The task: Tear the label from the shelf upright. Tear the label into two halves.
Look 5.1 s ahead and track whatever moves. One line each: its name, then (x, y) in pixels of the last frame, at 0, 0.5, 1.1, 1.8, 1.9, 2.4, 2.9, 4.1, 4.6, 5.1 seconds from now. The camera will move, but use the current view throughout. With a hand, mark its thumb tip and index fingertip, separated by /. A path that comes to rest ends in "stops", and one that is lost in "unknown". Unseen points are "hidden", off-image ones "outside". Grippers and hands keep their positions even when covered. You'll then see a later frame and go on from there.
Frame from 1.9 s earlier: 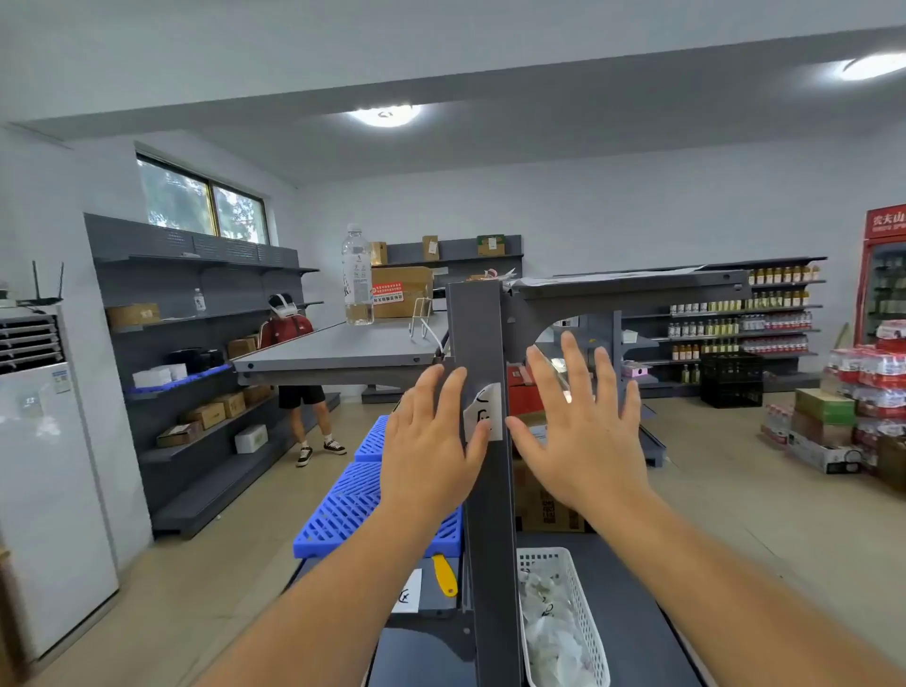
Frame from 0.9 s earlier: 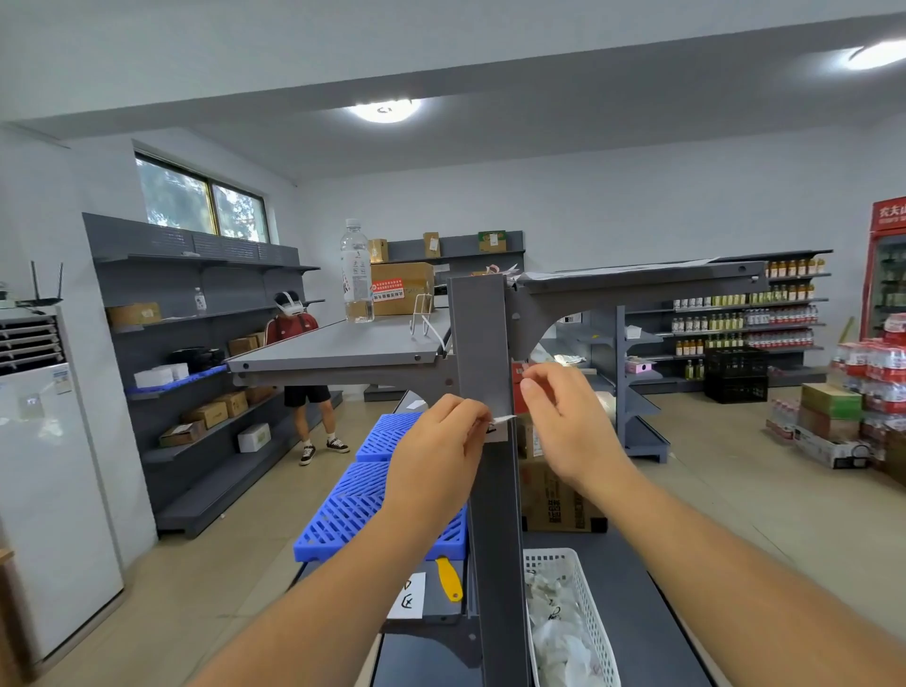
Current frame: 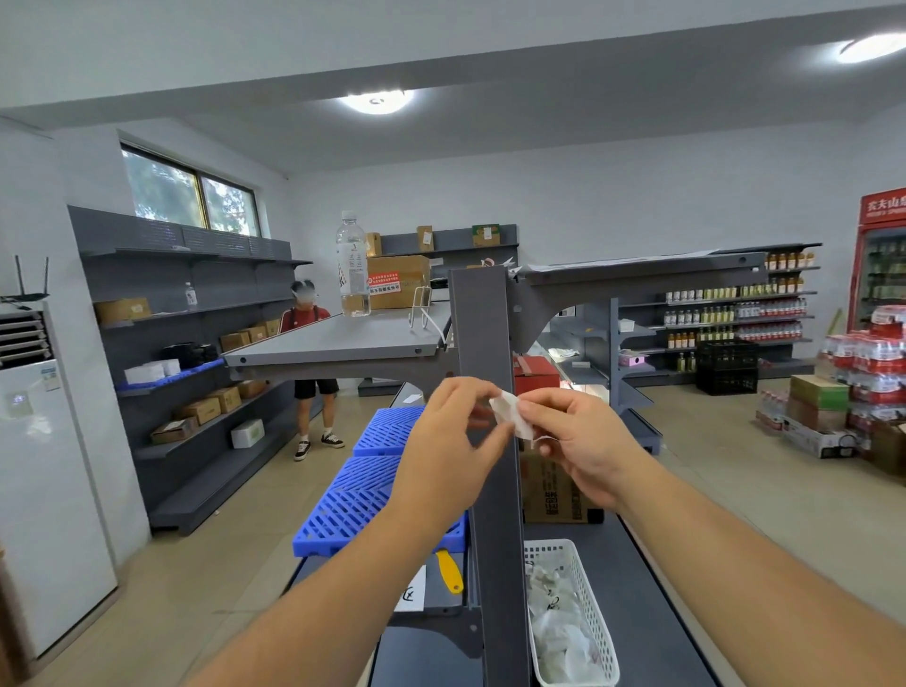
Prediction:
old white paper label: (511, 414) (511, 420) (532, 428) hidden hidden hidden hidden hidden hidden hidden
white label marked D区: (412, 591) (412, 591) (412, 591) (412, 591) (412, 591) (419, 582) (416, 580) (468, 454) (462, 440) (469, 430)
left hand: (507, 421)/(502, 399) (503, 411)/(509, 406) (530, 428)/(531, 417) (411, 494)/(421, 488) (402, 499)/(413, 494) (423, 581)/(422, 567) (418, 602)/(420, 593) (471, 485)/(474, 479) (473, 439)/(480, 437) (479, 426)/(486, 426)
right hand: (522, 406)/(507, 409) (519, 411)/(510, 415) (538, 433)/(533, 426) (578, 544)/(572, 541) (576, 544)/(567, 542) (574, 525)/(558, 523) (573, 527)/(559, 530) (487, 470)/(473, 492) (510, 467)/(494, 476) (513, 458)/(504, 464)

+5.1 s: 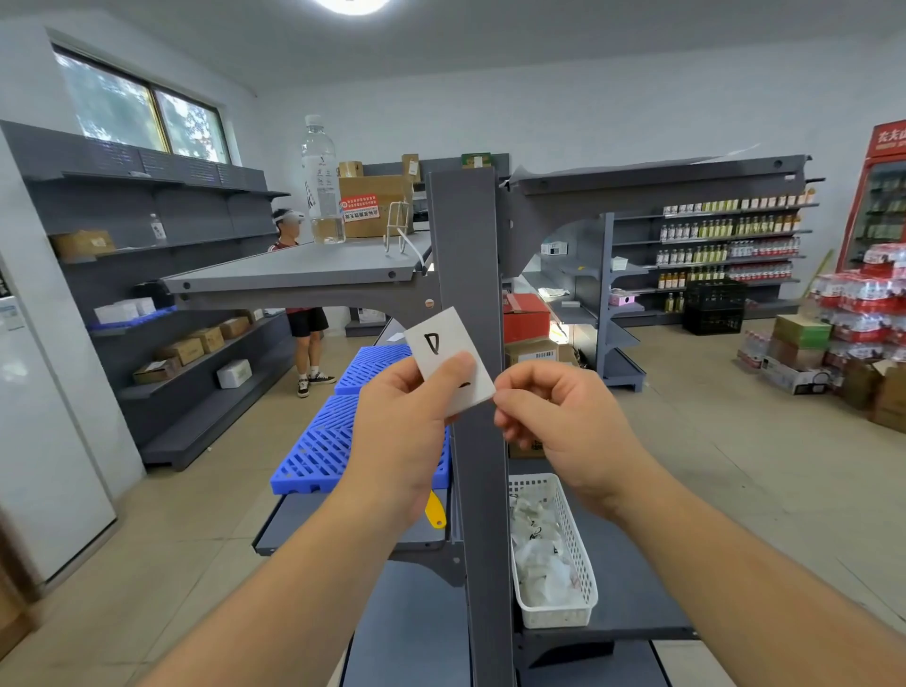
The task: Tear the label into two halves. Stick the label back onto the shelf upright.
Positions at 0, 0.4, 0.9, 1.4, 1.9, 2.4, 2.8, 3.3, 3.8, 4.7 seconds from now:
white label marked D区: (449, 363) (468, 369) (485, 400) (490, 422) (488, 427) (463, 397) (438, 412) (407, 422) (428, 413) (483, 354)
translucent label backing paper: hidden hidden hidden hidden hidden (523, 416) (556, 494) hidden hidden hidden
left hand: (461, 359)/(470, 359) (463, 369)/(460, 345) (490, 385)/(499, 374) (474, 388)/(495, 395) (472, 393)/(492, 399) (420, 380)/(439, 395) (396, 394)/(413, 408) (364, 406)/(382, 417) (386, 395)/(403, 408) (484, 392)/(481, 390)
right hand: (499, 395)/(489, 401) (500, 385)/(490, 393) (497, 385)/(483, 394) (495, 392)/(482, 402) (500, 399)/(489, 409) (555, 437)/(548, 445) (574, 489)/(583, 506) (544, 498)/(553, 505) (546, 471)/(553, 480) (512, 354)/(509, 375)

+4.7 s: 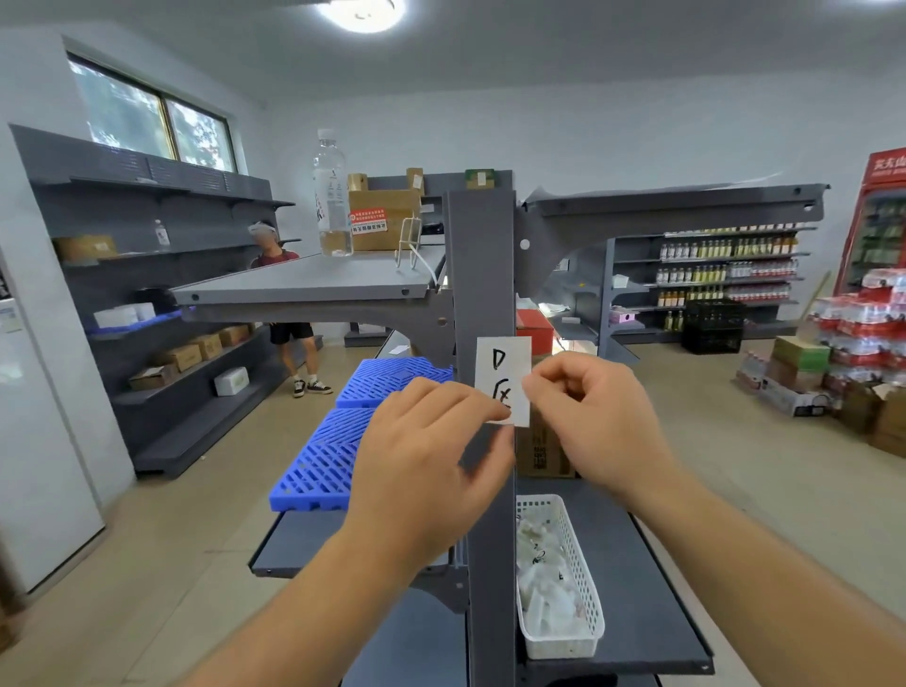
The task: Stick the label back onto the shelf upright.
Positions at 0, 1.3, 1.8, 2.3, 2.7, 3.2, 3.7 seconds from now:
white label marked D区: (503, 380) (486, 359) stops
left hand: (501, 418)/(497, 414) (458, 415)/(464, 384) (471, 412)/(479, 352) (467, 400)/(453, 351) (480, 369)/(452, 375) (487, 378)/(454, 385) (480, 381)/(456, 395)
right hand: (528, 378)/(525, 399) (512, 351)/(508, 376) (509, 345)/(521, 365) (507, 331)/(520, 358) (502, 358)/(519, 378) (496, 378)/(520, 390) (504, 384)/(516, 390)

